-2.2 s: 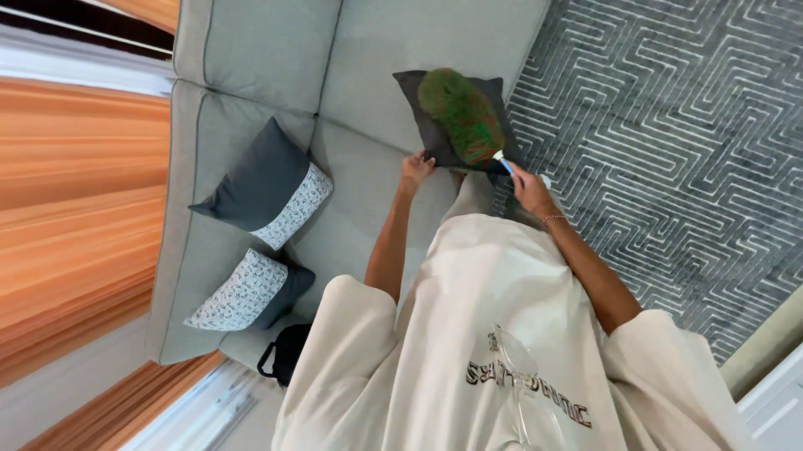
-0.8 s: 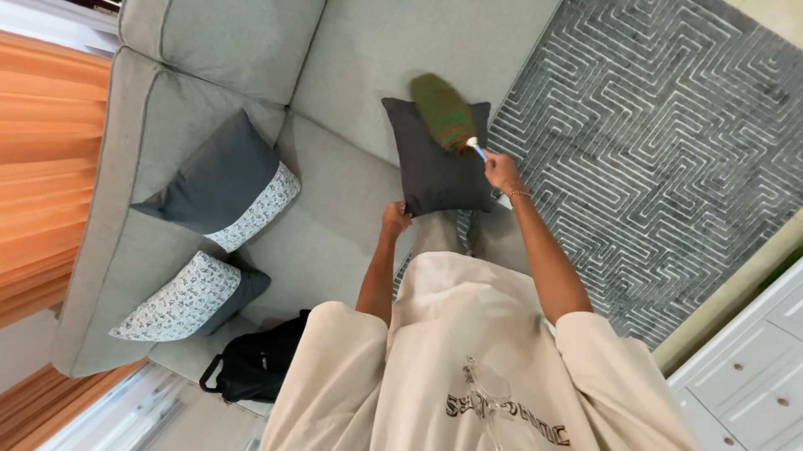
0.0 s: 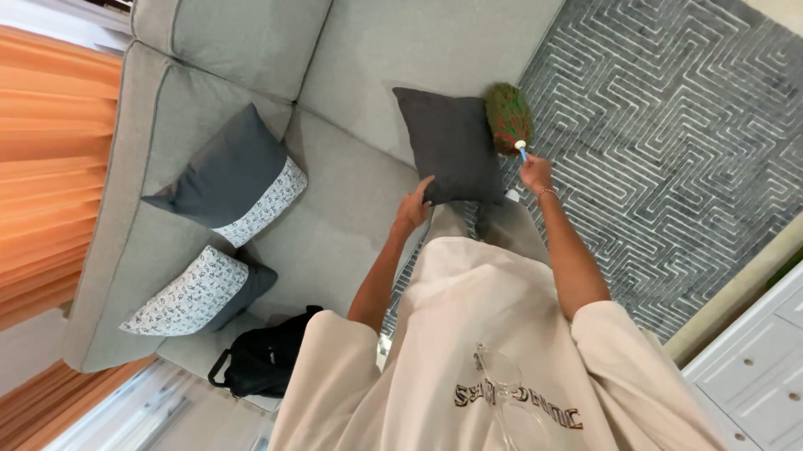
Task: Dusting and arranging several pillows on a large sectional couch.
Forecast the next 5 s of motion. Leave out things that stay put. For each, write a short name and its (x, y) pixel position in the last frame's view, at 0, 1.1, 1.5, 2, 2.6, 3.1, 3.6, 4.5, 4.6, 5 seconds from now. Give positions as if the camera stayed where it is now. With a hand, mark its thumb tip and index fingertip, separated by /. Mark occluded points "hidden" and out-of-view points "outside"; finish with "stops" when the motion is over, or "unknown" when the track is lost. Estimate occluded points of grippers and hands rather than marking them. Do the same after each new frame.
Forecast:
dark gray square pillow: (452, 147) (521, 71) (468, 50) (443, 61) (438, 74) (439, 68) (450, 71) (453, 62) stops
green feather duster with blue handle: (511, 125) (619, 96) (548, 29) (483, 21) (443, 13) outside (428, 25) (434, 34) (434, 5) (430, 46)
left hand: (428, 202)/(424, 173) (504, 31)/(490, 40) (424, 44)/(422, 47) (403, 85)/(403, 91) (389, 105)/(399, 110) (395, 116)/(404, 118) (415, 115)/(426, 121) (425, 124)/(436, 128) stops
right hand: (523, 159)/(521, 151) (589, 173)/(594, 158) (562, 117)/(563, 97) (522, 66)/(514, 52) (498, 40)/(487, 31) (506, 20)/(494, 10) (477, 31)/(468, 26) (489, 3)/(478, 6) (482, 1)/(475, 2) (476, 15)/(466, 16)

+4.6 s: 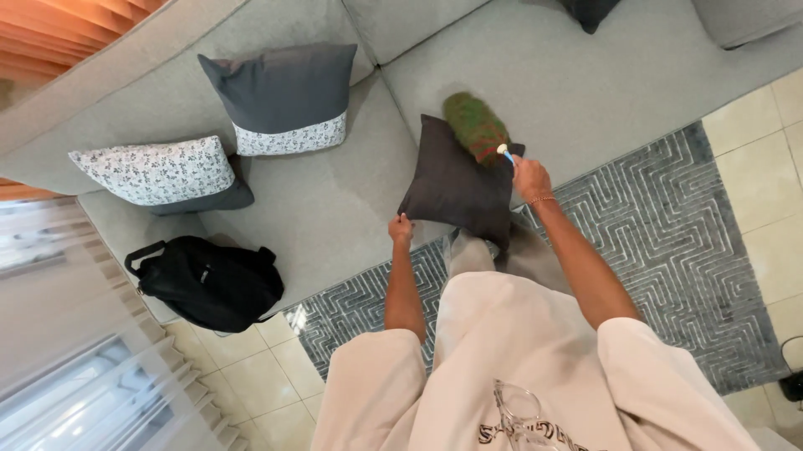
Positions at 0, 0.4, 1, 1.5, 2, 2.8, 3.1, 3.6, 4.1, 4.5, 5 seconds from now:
dark gray square pillow: (462, 183) (459, 182) (458, 182) (464, 177) (455, 190) (461, 215) (503, 210) (480, 201) (452, 197) (457, 202) (454, 194)
green feather duster with blue handle: (482, 132) (454, 161) (452, 128) (467, 170) (463, 177) (468, 251) (522, 246) (539, 194) (517, 175) (527, 156) (497, 165)
left hand: (405, 204)/(410, 211) (403, 205)/(409, 214) (405, 204)/(410, 214) (405, 189)/(410, 198) (427, 197)/(412, 196) (489, 264)/(472, 263) (528, 274)/(503, 277) (508, 256)/(499, 259) (464, 244)/(466, 249) (454, 242)/(452, 249) (452, 225)/(448, 226)
right hand: (514, 165)/(510, 159) (502, 175)/(496, 167) (489, 157)/(486, 152) (521, 207)/(512, 196) (526, 222)/(524, 208) (532, 272)/(535, 272) (597, 259)/(601, 259) (604, 227)/(607, 234) (578, 219)/(576, 219) (559, 188)/(563, 193) (540, 193)/(541, 192)

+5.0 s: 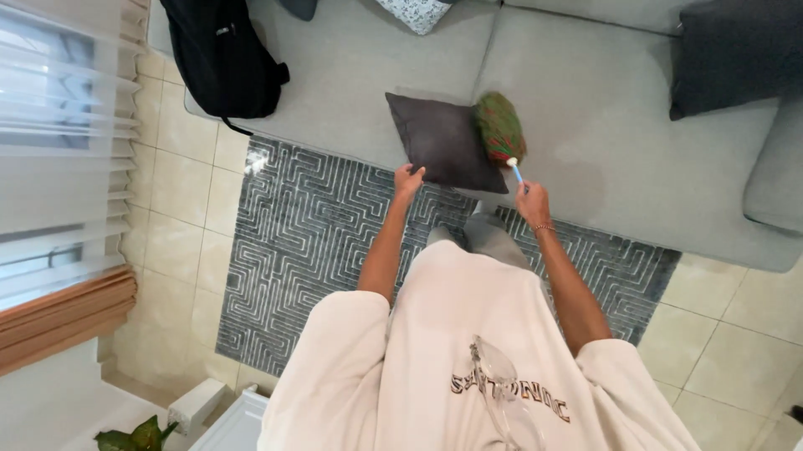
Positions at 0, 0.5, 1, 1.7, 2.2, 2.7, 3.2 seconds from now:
dark gray square pillow: (447, 143) (445, 132) (456, 154) (458, 154) (450, 138) (448, 134) (442, 141)
green feather duster with blue handle: (502, 135) (517, 136) (491, 134) (461, 113) (498, 121) (512, 138) (510, 151)
left hand: (426, 166)/(421, 165) (435, 149)/(427, 139) (452, 174)/(444, 162) (457, 176)/(451, 164) (436, 163)/(430, 155) (419, 138)/(414, 133) (419, 140)/(416, 137)
right hand: (518, 186)/(519, 187) (531, 174)/(531, 174) (526, 168)/(526, 167) (500, 165)/(502, 164) (513, 164)/(513, 166) (521, 184)/(521, 184) (524, 201)/(525, 202)

